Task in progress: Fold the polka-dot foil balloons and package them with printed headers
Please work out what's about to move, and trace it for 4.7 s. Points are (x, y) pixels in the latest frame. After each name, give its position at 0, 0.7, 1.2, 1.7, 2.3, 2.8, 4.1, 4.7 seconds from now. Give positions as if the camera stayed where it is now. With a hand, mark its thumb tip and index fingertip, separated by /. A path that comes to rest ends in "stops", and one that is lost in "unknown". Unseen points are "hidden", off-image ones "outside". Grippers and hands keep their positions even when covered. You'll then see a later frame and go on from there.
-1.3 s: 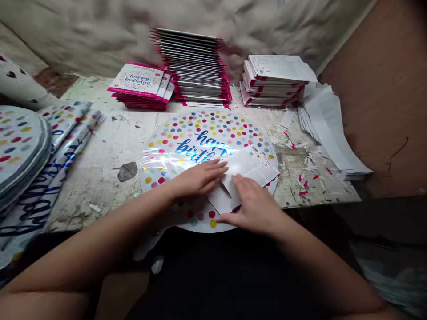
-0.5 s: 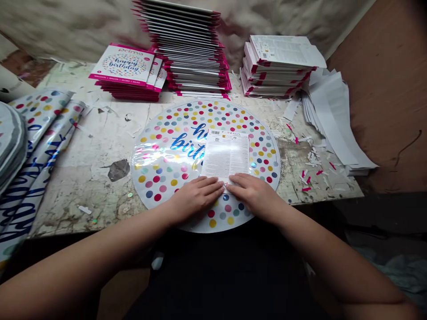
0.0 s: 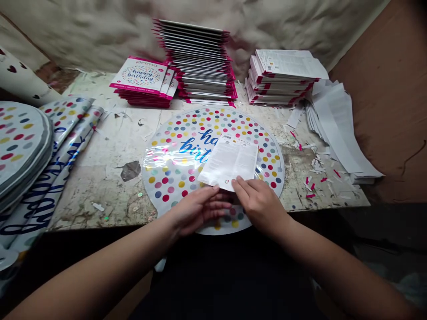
white and pink printed packet: (230, 164) (235, 164) (292, 125) (187, 14) (187, 22) stops
polka-dot birthday foil balloon: (212, 162) (212, 162) (212, 162) (212, 162) (216, 160) (215, 162) (217, 139) (213, 138)
left hand: (221, 188)/(228, 195) (223, 179)/(224, 179) (247, 137)/(243, 83) (175, 14)/(183, 16) (210, 222)/(216, 224) (216, 204)/(202, 195) unknown
right hand: (242, 192)/(233, 181) (243, 182)/(242, 188) (299, 138)/(294, 130) (283, 144)/(284, 134) (257, 207)/(239, 200) (231, 214)/(226, 200) (273, 147)/(274, 154) (260, 131)/(267, 129)

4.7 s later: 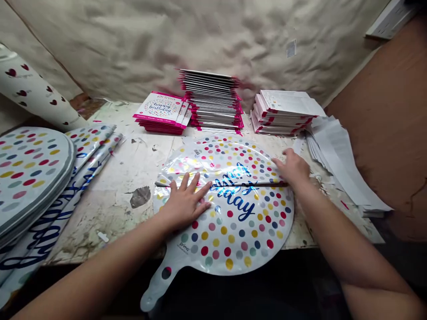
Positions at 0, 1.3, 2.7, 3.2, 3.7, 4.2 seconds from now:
polka-dot birthday foil balloon: (223, 165) (217, 161) (253, 167) (240, 207) stops
left hand: (209, 203)/(210, 183) (209, 232)/(209, 223) (240, 203)/(245, 188) (221, 146)/(220, 165) (228, 162)/(225, 160) (246, 210)/(258, 194)
right hand: (267, 160)/(273, 158) (181, 186)/(166, 171) (284, 193)/(278, 181) (265, 227)/(251, 218) stops

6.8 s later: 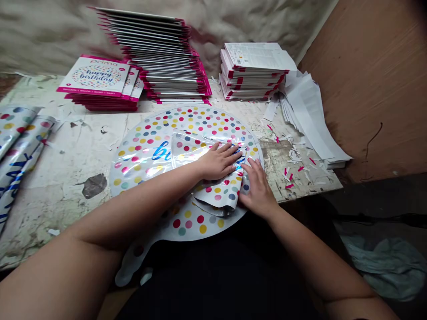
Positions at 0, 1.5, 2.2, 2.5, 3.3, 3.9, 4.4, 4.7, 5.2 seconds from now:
polka-dot birthday foil balloon: (212, 173) (202, 164) (201, 161) (201, 162) (211, 184) (210, 168) (210, 165) (207, 167) (194, 154)
left hand: (237, 168)/(243, 154) (207, 168)/(213, 150) (211, 192)/(210, 169) (212, 194)/(210, 170) (193, 198)/(215, 187) (196, 168)/(192, 179) (205, 181)/(205, 155) (191, 160)/(192, 170) (180, 156)/(189, 146)
right hand: (242, 192)/(243, 166) (233, 149)/(237, 159) (234, 147)/(235, 145) (221, 163)/(231, 147) (233, 189)/(226, 166) (223, 159)/(227, 171) (213, 163)/(219, 144) (211, 168)/(217, 150) (247, 63)/(244, 57)

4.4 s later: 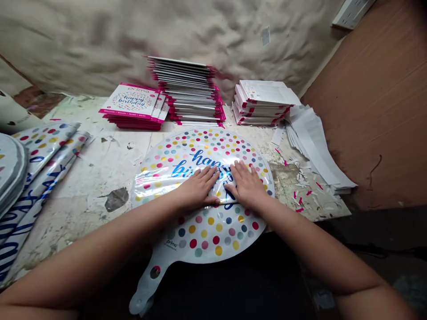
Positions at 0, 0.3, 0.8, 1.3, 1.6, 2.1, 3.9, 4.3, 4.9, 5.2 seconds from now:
polka-dot birthday foil balloon: (225, 185) (223, 186) (219, 176) (242, 209) (280, 173) (279, 168) (198, 182) (228, 148) (232, 160) hidden
white and pink printed packet: (269, 92) (269, 92) (271, 91) (231, 180) (231, 189) (221, 181) (165, 210) (227, 155) (235, 154) (235, 172)
left hand: (221, 201)/(220, 175) (212, 181)/(210, 189) (209, 178)/(213, 168) (231, 207)/(231, 213) (240, 176)/(247, 175) (253, 186)/(252, 182) (199, 145)/(181, 148) (206, 160)/(193, 124) (223, 185)/(199, 146) (226, 183)/(212, 151)
right hand: (228, 183)/(233, 165) (226, 188)/(230, 170) (261, 99)/(257, 93) (249, 214)/(238, 213) (286, 173)/(284, 174) (283, 169)/(280, 170) (208, 210)/(210, 184) (243, 169)/(244, 150) (238, 182)/(242, 160) (251, 181)/(251, 155)

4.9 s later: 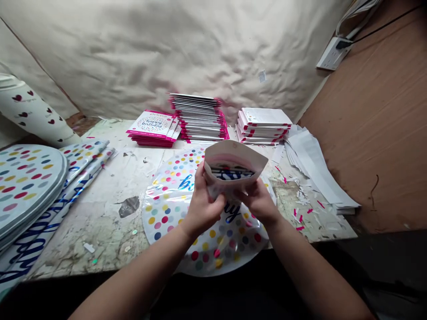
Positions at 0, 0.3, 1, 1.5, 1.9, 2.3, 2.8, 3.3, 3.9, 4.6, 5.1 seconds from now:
white and pink printed packet: (234, 169) (233, 183) (239, 231) (239, 232) (226, 206) (228, 206) (226, 199) (224, 195) (218, 197) (226, 202) (254, 207)
left hand: (223, 196)/(205, 161) (225, 193)/(215, 166) (223, 207)/(221, 222) (223, 206)/(222, 221) (227, 244)/(231, 262) (210, 251)/(219, 225) (218, 218)/(223, 216) (220, 223)/(222, 222) (211, 219)/(218, 224) (211, 218)/(213, 225) (215, 216)/(218, 191)
right hand: (236, 193)/(241, 174) (246, 191)/(248, 171) (227, 199)/(224, 203) (231, 201)/(227, 205) (275, 207)/(278, 212) (224, 251)/(226, 222) (233, 219)/(233, 213) (228, 223)/(227, 221) (229, 226)/(222, 220) (217, 224)/(209, 223) (260, 212)/(257, 189)

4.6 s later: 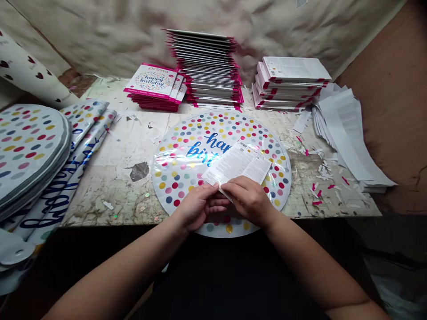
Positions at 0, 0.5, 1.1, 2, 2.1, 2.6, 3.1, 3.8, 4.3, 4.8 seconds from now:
white and pink printed packet: (238, 170) (274, 176) (196, 7) (202, 29) stops
polka-dot birthday foil balloon: (222, 164) (222, 164) (222, 164) (237, 164) (238, 164) (237, 161) (237, 157) (237, 159) (240, 163) (234, 168)
left hand: (221, 185)/(222, 192) (227, 183)/(230, 156) (185, 17)/(200, 16) (223, 219)/(227, 220) (225, 222)/(223, 223) (191, 203)/(199, 204) (179, 208)/(194, 189) (195, 199)/(208, 189) (174, 196)/(184, 170) (180, 184)/(196, 171)
right hand: (227, 191)/(218, 190) (280, 182)/(279, 155) (285, 141)/(283, 135) (276, 217)/(260, 208) (275, 220)/(261, 213) (252, 199)/(244, 199) (246, 191)/(240, 191) (237, 191)/(247, 191) (239, 214)/(229, 210) (298, 195)/(282, 181)

